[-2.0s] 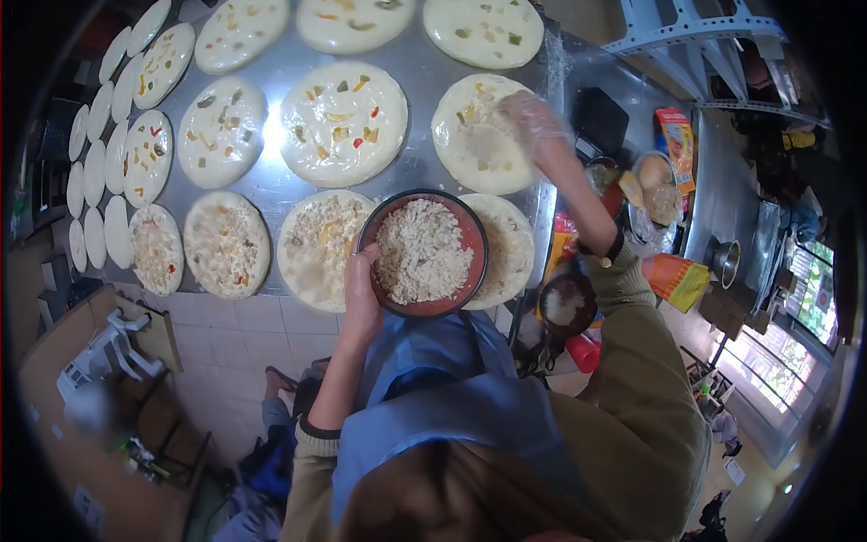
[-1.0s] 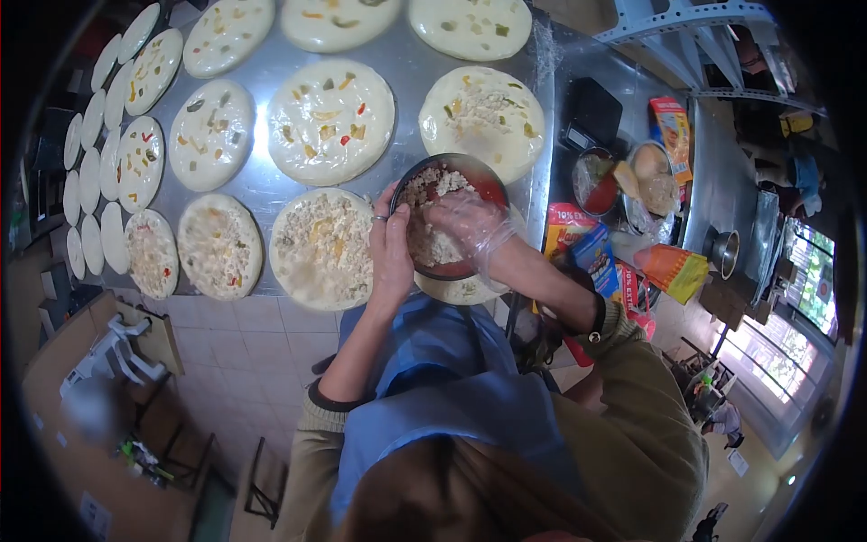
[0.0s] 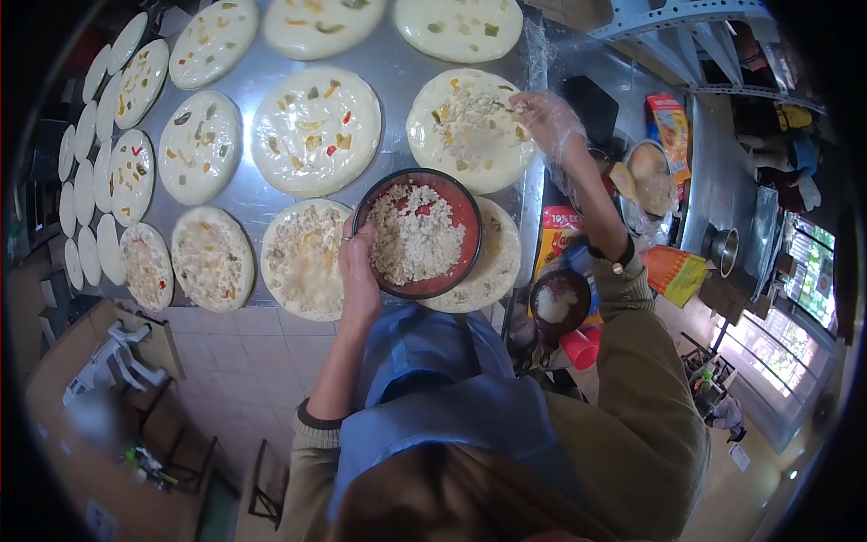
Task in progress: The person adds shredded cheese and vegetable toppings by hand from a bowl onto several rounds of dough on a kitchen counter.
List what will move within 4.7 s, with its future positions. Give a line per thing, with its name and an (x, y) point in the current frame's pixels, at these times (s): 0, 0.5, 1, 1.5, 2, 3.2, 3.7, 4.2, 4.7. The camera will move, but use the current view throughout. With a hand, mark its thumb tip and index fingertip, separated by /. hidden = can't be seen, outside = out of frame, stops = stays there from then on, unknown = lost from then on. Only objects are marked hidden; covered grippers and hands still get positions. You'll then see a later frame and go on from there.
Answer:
red bowl with black rim holding crumbled topping: (417, 233) (410, 238) (403, 244) (399, 248) (402, 240) (432, 218) (426, 223) (423, 230) (416, 233)
left hand: (361, 231)/(370, 214) (351, 238)/(362, 220) (347, 246)/(357, 226) (345, 251)/(354, 228) (346, 242)/(351, 218) (379, 212)/(381, 189) (372, 223)/(376, 199) (364, 228)/(374, 208) (360, 229)/(366, 213)
right hand: (521, 112)/(516, 102) (503, 71)/(489, 76) (456, 88)/(453, 86) (436, 130)/(420, 115) (444, 205)/(419, 181) (518, 132)/(510, 123) (518, 122)/(513, 113) (511, 150)/(503, 141) (528, 116)/(518, 105)

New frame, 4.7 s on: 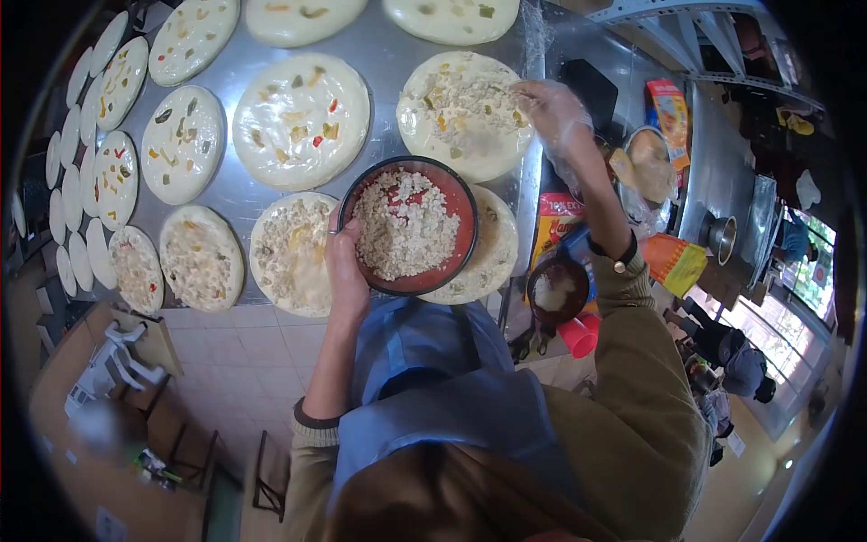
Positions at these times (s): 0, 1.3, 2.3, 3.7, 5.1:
red bowl with black rim holding crumbled topping: (408, 226) (407, 229) (432, 215) (402, 246) (397, 249)
left hand: (348, 225)/(355, 206) (343, 232)/(349, 212) (371, 210)/(379, 190) (343, 250)/(350, 229) (327, 261)/(337, 243)
right hand: (526, 101)/(515, 89) (517, 141)/(509, 132) (434, 244)/(418, 232) (503, 124)/(495, 117) (514, 85)/(507, 75)

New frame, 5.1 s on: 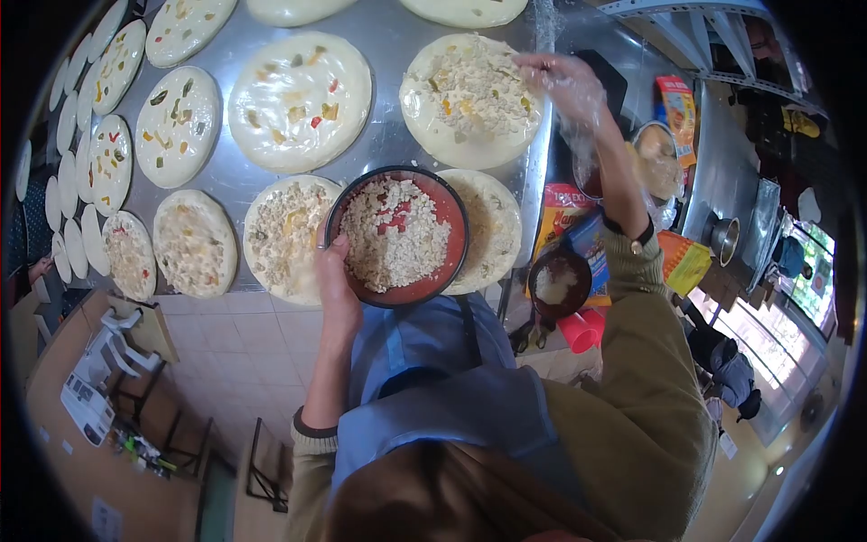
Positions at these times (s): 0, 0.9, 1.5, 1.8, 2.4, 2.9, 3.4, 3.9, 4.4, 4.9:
red bowl with black rim holding crumbled topping: (397, 236) (404, 242) (406, 241) (410, 242) (417, 246) (421, 246) (438, 247) (437, 242) (436, 254) (446, 235)
left hand: (323, 247)/(334, 229) (332, 245)/(343, 226) (339, 240)/(350, 219) (346, 242)/(354, 220) (352, 247)/(359, 224) (360, 251)/(366, 228) (388, 243)/(385, 205) (381, 239)/(384, 199) (384, 251)/(383, 214) (391, 229)/(389, 198)
right hand: (525, 70)/(517, 60) (504, 101)/(488, 86) (538, 81)/(533, 71) (543, 98)/(537, 88) (538, 137)/(526, 118) (513, 163)/(502, 145) (455, 289)/(446, 275) (445, 271)/(428, 252) (434, 311)/(419, 301) (440, 253)/(429, 237)

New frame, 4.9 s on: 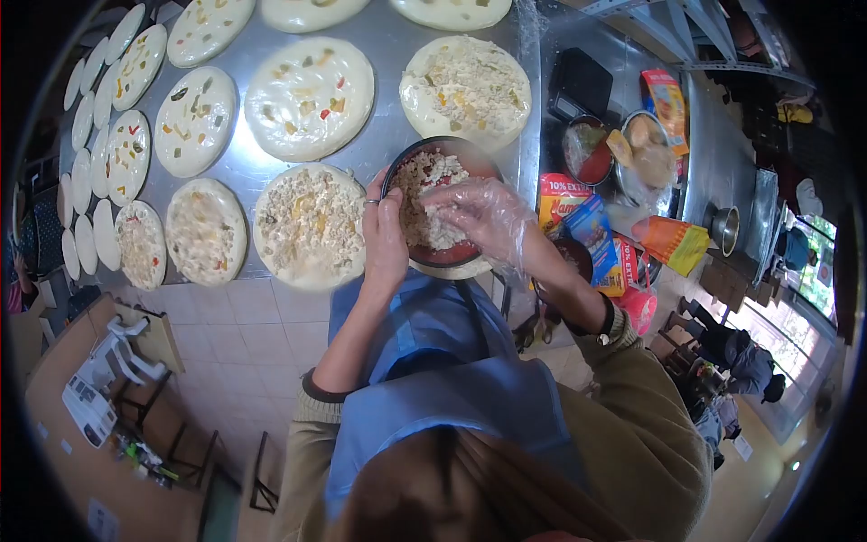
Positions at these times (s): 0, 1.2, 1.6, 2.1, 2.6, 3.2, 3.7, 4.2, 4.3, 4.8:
red bowl with black rim holding crumbled topping: (443, 202) (367, 250) (359, 252) (353, 244) (349, 237) (348, 234) (366, 221) (370, 216) (369, 211) (375, 217)
left hand: (391, 194)/(390, 172) (306, 258)/(321, 240) (301, 260)/(316, 239) (289, 255)/(305, 235) (286, 245)/(302, 225) (288, 240)/(301, 221) (309, 224)/(322, 205) (311, 217)/(324, 200) (316, 212)/(324, 190) (321, 216)/(334, 201)
right hand: (437, 217)/(427, 203) (449, 134)/(441, 127) (436, 97)/(431, 91) (443, 124)/(431, 116) (426, 98)/(421, 91) (425, 99)/(423, 93) (354, 171)/(346, 151) (379, 250)/(359, 235) (375, 242)/(357, 225) (419, 122)/(409, 117)

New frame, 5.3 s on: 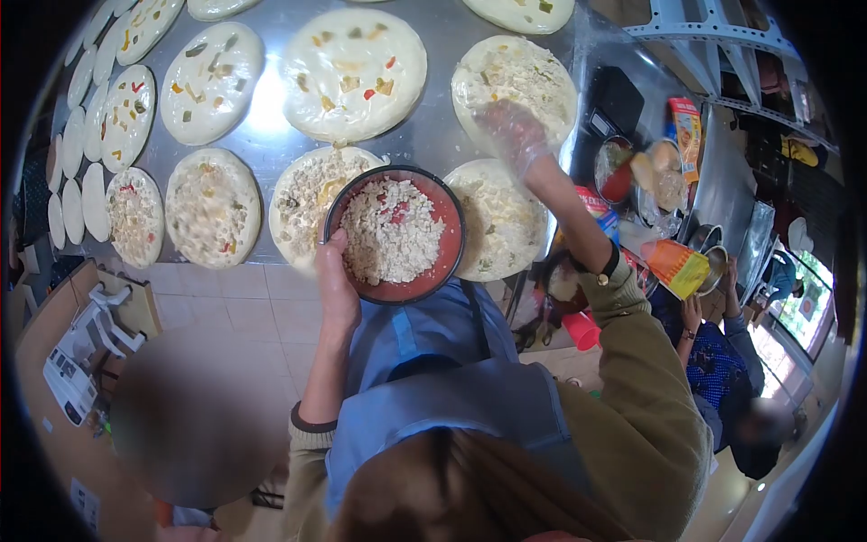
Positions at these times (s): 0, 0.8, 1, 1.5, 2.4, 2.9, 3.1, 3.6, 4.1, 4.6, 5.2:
red bowl with black rim holding crumbled topping: (394, 236) (387, 233) (391, 232) (426, 214) (429, 224) (429, 222) (428, 225) (386, 237) (334, 262) (255, 281) (247, 290)
left hand: (335, 235)/(342, 216) (322, 236)/(335, 218) (324, 237)/(338, 223) (364, 205)/(375, 190) (377, 222)/(382, 206) (375, 226)/(381, 209) (365, 227)/(373, 212) (324, 249)/(335, 228) (275, 278)/(294, 258) (206, 295)/(224, 275) (195, 288)/(217, 268)
right hand: (489, 127)/(481, 118) (524, 45)/(514, 38) (514, 47)/(508, 39) (498, 181)/(477, 164) (551, 152)/(538, 134) (571, 120)/(555, 111) (570, 70)/(564, 62) (552, 86)/(540, 74) (383, 144)/(366, 132) (349, 146)/(338, 138) (211, 311)/(200, 280)

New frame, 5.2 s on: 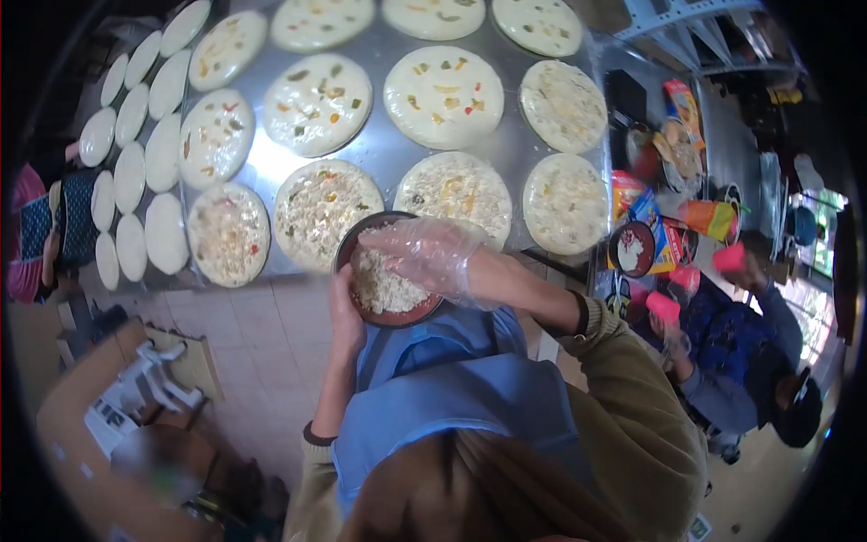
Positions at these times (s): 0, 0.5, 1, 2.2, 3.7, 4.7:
red bowl with black rim holding crumbled topping: (394, 268) (380, 284) (388, 273) (428, 245) (343, 293) (364, 335)
left hand: (342, 268)/(355, 257) (328, 285)/(343, 273) (332, 277)/(353, 263) (376, 245)/(387, 235) (293, 280)/(312, 256) (329, 306)/(348, 288)
right hand: (398, 258)/(380, 237) (502, 163)/(493, 157) (508, 155)/(501, 147) (555, 152)/(551, 146) (325, 287)/(315, 263) (371, 371)/(355, 361)

